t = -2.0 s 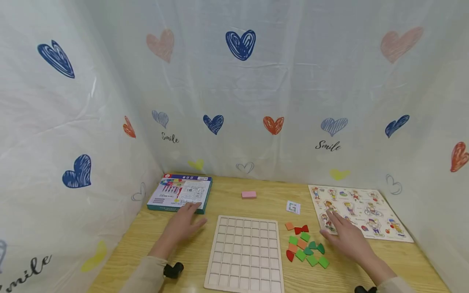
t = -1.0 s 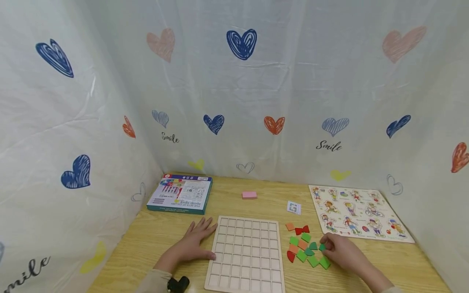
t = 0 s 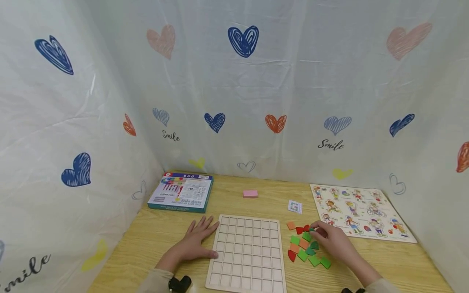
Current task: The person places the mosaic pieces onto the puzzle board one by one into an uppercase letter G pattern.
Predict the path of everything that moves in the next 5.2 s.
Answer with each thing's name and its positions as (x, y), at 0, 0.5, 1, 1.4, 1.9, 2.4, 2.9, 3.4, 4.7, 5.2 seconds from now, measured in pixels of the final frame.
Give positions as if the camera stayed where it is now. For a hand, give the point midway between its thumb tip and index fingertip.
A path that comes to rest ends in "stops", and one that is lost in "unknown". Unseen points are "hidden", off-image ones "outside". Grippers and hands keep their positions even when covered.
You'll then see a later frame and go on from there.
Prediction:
dark green quarter-circle tile: (311, 230) (278, 228) (252, 228) (237, 227) (231, 227) stops
light green square tile: (307, 237) (307, 237) (307, 237) (307, 237) (307, 237) (307, 237) (307, 237) hidden (308, 234) (294, 228)
right hand: (309, 235) (276, 231) (250, 228) (236, 227) (230, 226) (228, 229) (238, 226) (278, 227) (308, 235) (293, 229)

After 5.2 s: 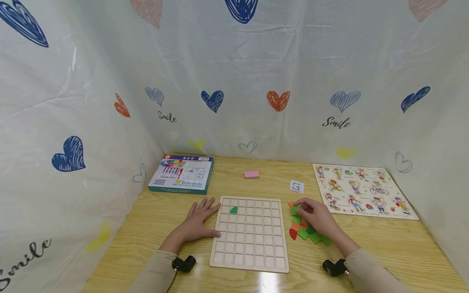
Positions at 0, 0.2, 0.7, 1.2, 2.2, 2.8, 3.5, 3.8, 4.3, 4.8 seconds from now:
light green square tile: (295, 210) (281, 210) (257, 209) (244, 209) stops
orange square tile: (291, 204) (291, 204) (291, 204) (291, 204) (291, 204) (292, 205) (293, 206) (293, 206) (289, 205) (267, 209)
right hand: (294, 211) (281, 210) (255, 208) (241, 209) (244, 210) (281, 206) (290, 207) (291, 208) (286, 206) (264, 209)

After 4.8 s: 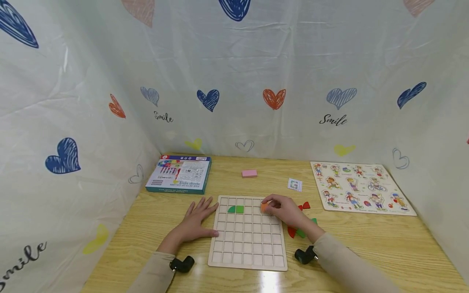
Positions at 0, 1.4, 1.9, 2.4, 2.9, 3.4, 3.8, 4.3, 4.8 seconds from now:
orange square tile: (265, 208) (248, 209) stops
dark green quarter-circle tile: (314, 221) (314, 221) (314, 221) (314, 221) (313, 221) (317, 220) (313, 211) (291, 206) (264, 207)
right hand: (262, 208) (245, 211) (263, 208) (298, 210) (310, 224) (316, 222) (312, 214) (290, 207) (263, 208)

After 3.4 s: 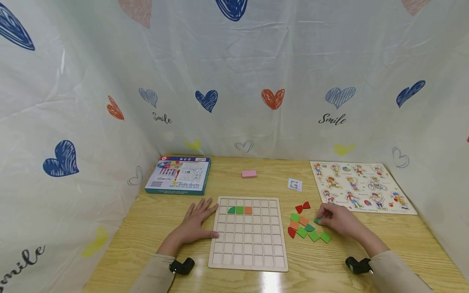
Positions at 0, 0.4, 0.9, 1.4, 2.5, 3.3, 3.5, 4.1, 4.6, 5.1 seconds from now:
dark green quarter-circle tile: (317, 220) (313, 211) (291, 206) (264, 208) (255, 211) stops
right hand: (316, 222) (313, 214) (290, 207) (263, 208) (253, 212) (281, 211) (293, 213) (293, 216) stops

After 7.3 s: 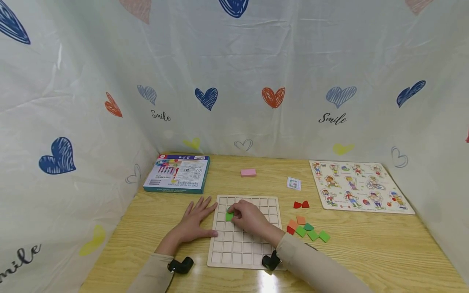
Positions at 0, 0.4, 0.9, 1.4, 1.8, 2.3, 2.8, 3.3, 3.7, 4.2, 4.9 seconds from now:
orange square tile: (300, 220) (300, 220) (300, 220) (300, 220) (300, 220) (302, 219) (291, 215) (256, 218) (236, 224) (229, 225) (229, 226)
right hand: (227, 219) (228, 220) (244, 217) (278, 216) (297, 219) (300, 221) (289, 215) (252, 218) (232, 224) (225, 226) (231, 227)

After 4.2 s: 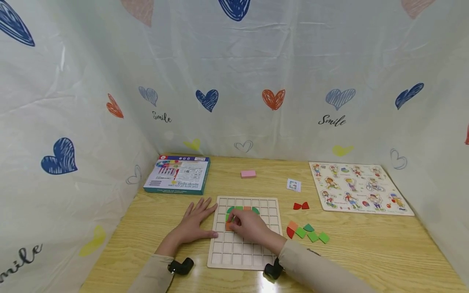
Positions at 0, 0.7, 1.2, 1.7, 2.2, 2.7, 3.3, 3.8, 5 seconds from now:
light green square tile: (300, 232) (300, 232) (300, 232) (300, 232) (300, 232) (301, 232) (293, 223) (262, 223) (228, 238)
right hand: (226, 227) (232, 228) (258, 224) (291, 222) (298, 235) (298, 236) (289, 224) (259, 223) (226, 240)

